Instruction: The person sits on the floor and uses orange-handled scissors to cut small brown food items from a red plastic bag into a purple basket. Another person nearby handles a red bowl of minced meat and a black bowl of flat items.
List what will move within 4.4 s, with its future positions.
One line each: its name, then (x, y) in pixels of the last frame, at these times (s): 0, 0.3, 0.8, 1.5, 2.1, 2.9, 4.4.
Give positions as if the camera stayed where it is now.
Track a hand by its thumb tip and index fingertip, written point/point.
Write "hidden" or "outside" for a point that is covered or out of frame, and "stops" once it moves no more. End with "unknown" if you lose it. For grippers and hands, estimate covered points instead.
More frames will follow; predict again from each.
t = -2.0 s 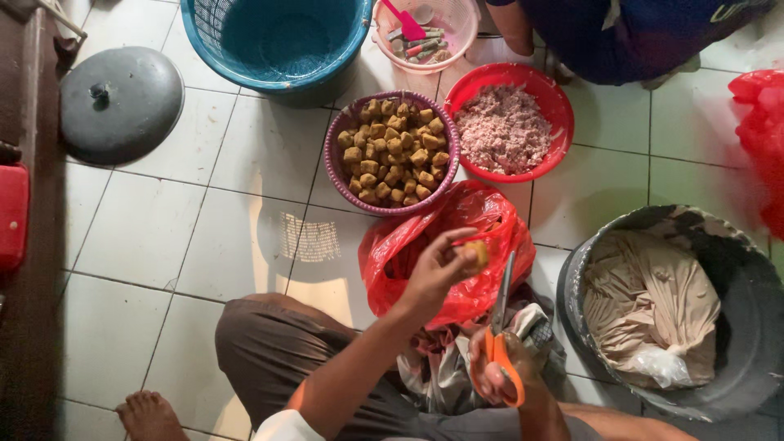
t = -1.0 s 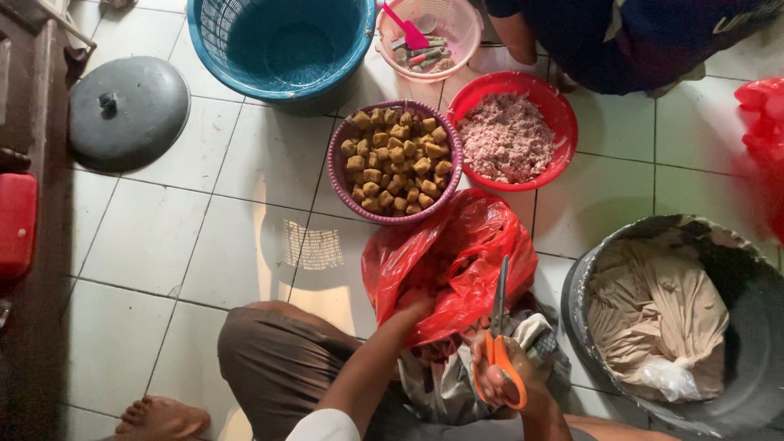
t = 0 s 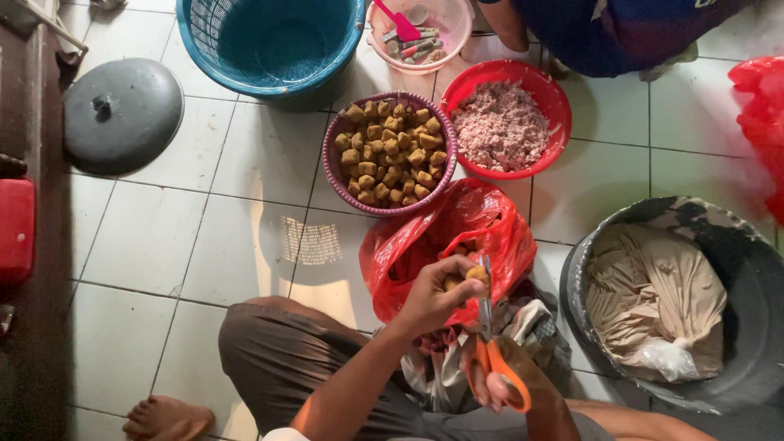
orange-handled scissors: (486, 336) (496, 323) (515, 300) (485, 340) (476, 333) (475, 332) (456, 325)
fried tofu cube: (478, 279) (420, 181) hidden hidden hidden hidden hidden
fried tofu cube: hidden hidden hidden (474, 247) (406, 207) hidden hidden
fried tofu cube: hidden hidden hidden hidden (417, 232) (476, 279) hidden
left hand: (480, 286)/(481, 280) (407, 179)/(423, 184) (484, 276)/(489, 267) (466, 251)/(476, 257) (415, 220)/(417, 213) (473, 281)/(475, 263) (436, 275)/(431, 281)
right hand: (500, 377)/(464, 362) (508, 331)/(481, 346) (490, 301)/(484, 300) (510, 381)/(462, 369) (472, 371)/(452, 357) (493, 374)/(451, 349) (456, 357)/(442, 347)

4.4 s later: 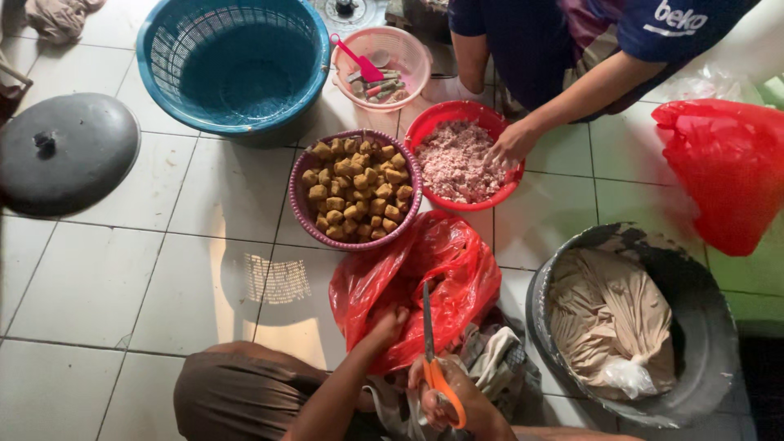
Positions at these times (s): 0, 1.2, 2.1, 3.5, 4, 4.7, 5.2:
orange-handled scissors: (430, 360) (461, 363) (457, 362) (462, 360) (464, 382) (462, 355) (485, 325)
fried tofu cube: hidden hidden hidden (414, 289) (436, 282) hidden hidden
left hand: (409, 307)/(404, 313) (397, 264)/(410, 260) (428, 309)/(417, 308) (414, 287)/(417, 287) (429, 279)/(442, 275) (389, 212)/(382, 199) (447, 311)/(452, 303)
right hand: (432, 394)/(418, 384) (469, 405)/(445, 390) (456, 388)/(439, 386) (469, 397)/(444, 384) (491, 400)/(435, 411) (453, 385)/(444, 378) (456, 339)/(456, 329)

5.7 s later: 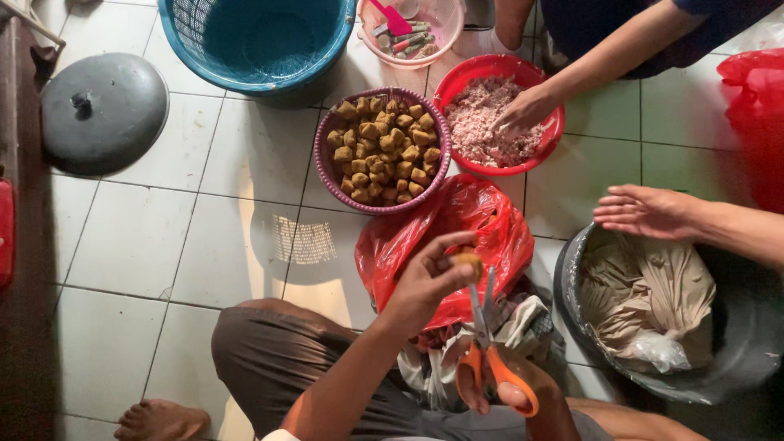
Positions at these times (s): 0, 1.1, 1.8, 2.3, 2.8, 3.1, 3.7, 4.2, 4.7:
orange-handled scissors: (483, 341) (493, 322) (491, 337) (478, 339) (474, 335) (475, 347) (498, 335) (493, 326) (503, 327)
fried tofu cube: hidden hidden hidden hidden (452, 250) (459, 248) (438, 234) hidden hidden
left hand: (471, 273)/(473, 241) (439, 266)/(429, 251) (444, 269)/(439, 264) (438, 272)/(436, 270) (445, 237)/(456, 250) (441, 237)/(464, 246) (425, 216)/(437, 243) (431, 244)/(430, 246) (447, 275)/(435, 273)
right hand: (519, 389)/(453, 361) (491, 361)/(476, 348) (501, 333)/(477, 358) (473, 368)/(463, 362) (488, 375)/(454, 356) (502, 380)/(449, 372) (504, 360)/(480, 360) (500, 354)/(479, 352) (510, 363)/(489, 353)

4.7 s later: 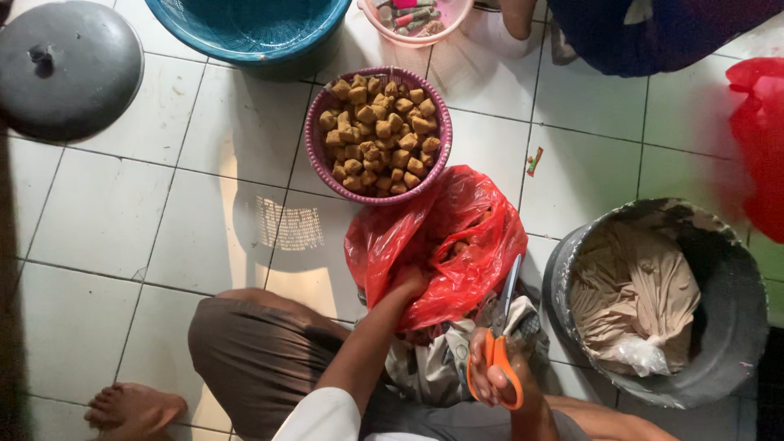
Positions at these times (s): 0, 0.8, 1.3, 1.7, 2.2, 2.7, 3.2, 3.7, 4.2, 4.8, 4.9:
orange-handled scissors: (496, 334) (475, 356) (492, 323) (483, 324) (495, 326) (465, 346) (472, 327) (478, 320) (479, 326) stops
fried tofu cube: hidden (468, 270) (404, 149) hidden hidden hidden hidden hidden hidden hidden hidden
fried tofu cube: hidden hidden hidden hidden hidden (447, 243) (457, 256) hidden hidden hidden hidden
left hand: (436, 268)/(424, 264) (469, 277)/(474, 244) (406, 154)/(402, 141) (436, 251)/(439, 247) (436, 265)/(431, 256) (428, 243)/(454, 247) (444, 248)/(460, 253) (408, 193)/(424, 208) (435, 274)/(428, 262) (430, 261)/(420, 256) (438, 251)/(431, 250)
right hand: (502, 374)/(479, 358) (505, 400)/(445, 379) (480, 360)/(470, 346) (478, 357)/(465, 344) (486, 369)/(475, 348) (495, 390)/(436, 371) (463, 359)/(452, 344) (473, 360)/(459, 342) (479, 367)/(464, 348) (477, 366)/(466, 352) (477, 366)/(458, 348)

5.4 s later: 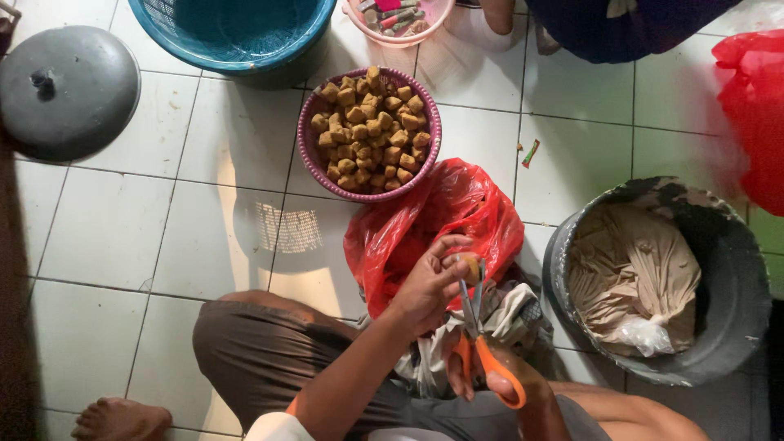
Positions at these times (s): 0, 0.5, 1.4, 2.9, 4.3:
orange-handled scissors: (474, 332) (477, 321) (478, 319) (487, 314) (475, 339)
fried tofu cube: (467, 266) (419, 169) hidden hidden hidden
left hand: (461, 261)/(465, 242) (413, 165)/(402, 153) (428, 267)/(426, 259) (433, 269)/(426, 266) (452, 255)/(467, 266)
right hand: (504, 377)/(450, 358) (467, 360)/(459, 345) (477, 351)/(463, 339) (487, 350)/(471, 336) (521, 381)/(449, 364)

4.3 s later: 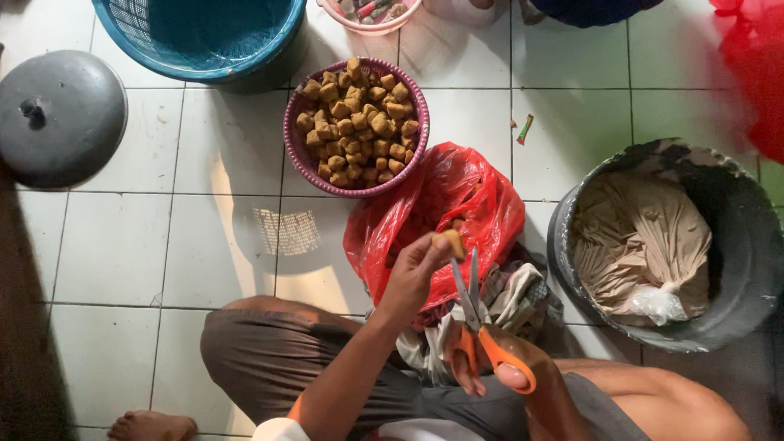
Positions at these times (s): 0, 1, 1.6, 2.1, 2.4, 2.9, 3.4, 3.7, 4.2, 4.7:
orange-handled scissors: (474, 325) (485, 301) (486, 301) (447, 305) (454, 309) (494, 295) (488, 297) (483, 292) (461, 305) (471, 304)
fried tofu cube: hidden hidden hidden (401, 213) (431, 234) hidden hidden hidden hidden hidden
fried tofu cube: hidden hidden hidden hidden hidden hidden hidden hidden (422, 211) (460, 251)
left hand: (443, 242)/(460, 251) (438, 258)/(435, 250) (439, 245)/(437, 237) (395, 215)/(402, 208) (426, 234)/(436, 231) (375, 163)/(353, 148) (447, 249)/(437, 227) (452, 244)/(443, 230) (413, 215)/(419, 201) (459, 260)/(457, 220)
right hand: (521, 363)/(452, 351) (492, 338)/(477, 329) (489, 339)/(474, 327) (464, 308)/(430, 331) (494, 354)/(435, 337) (498, 324)/(482, 321) (484, 314)/(471, 322) (487, 328)/(476, 321) (490, 345)/(448, 334) (488, 327)/(454, 323)

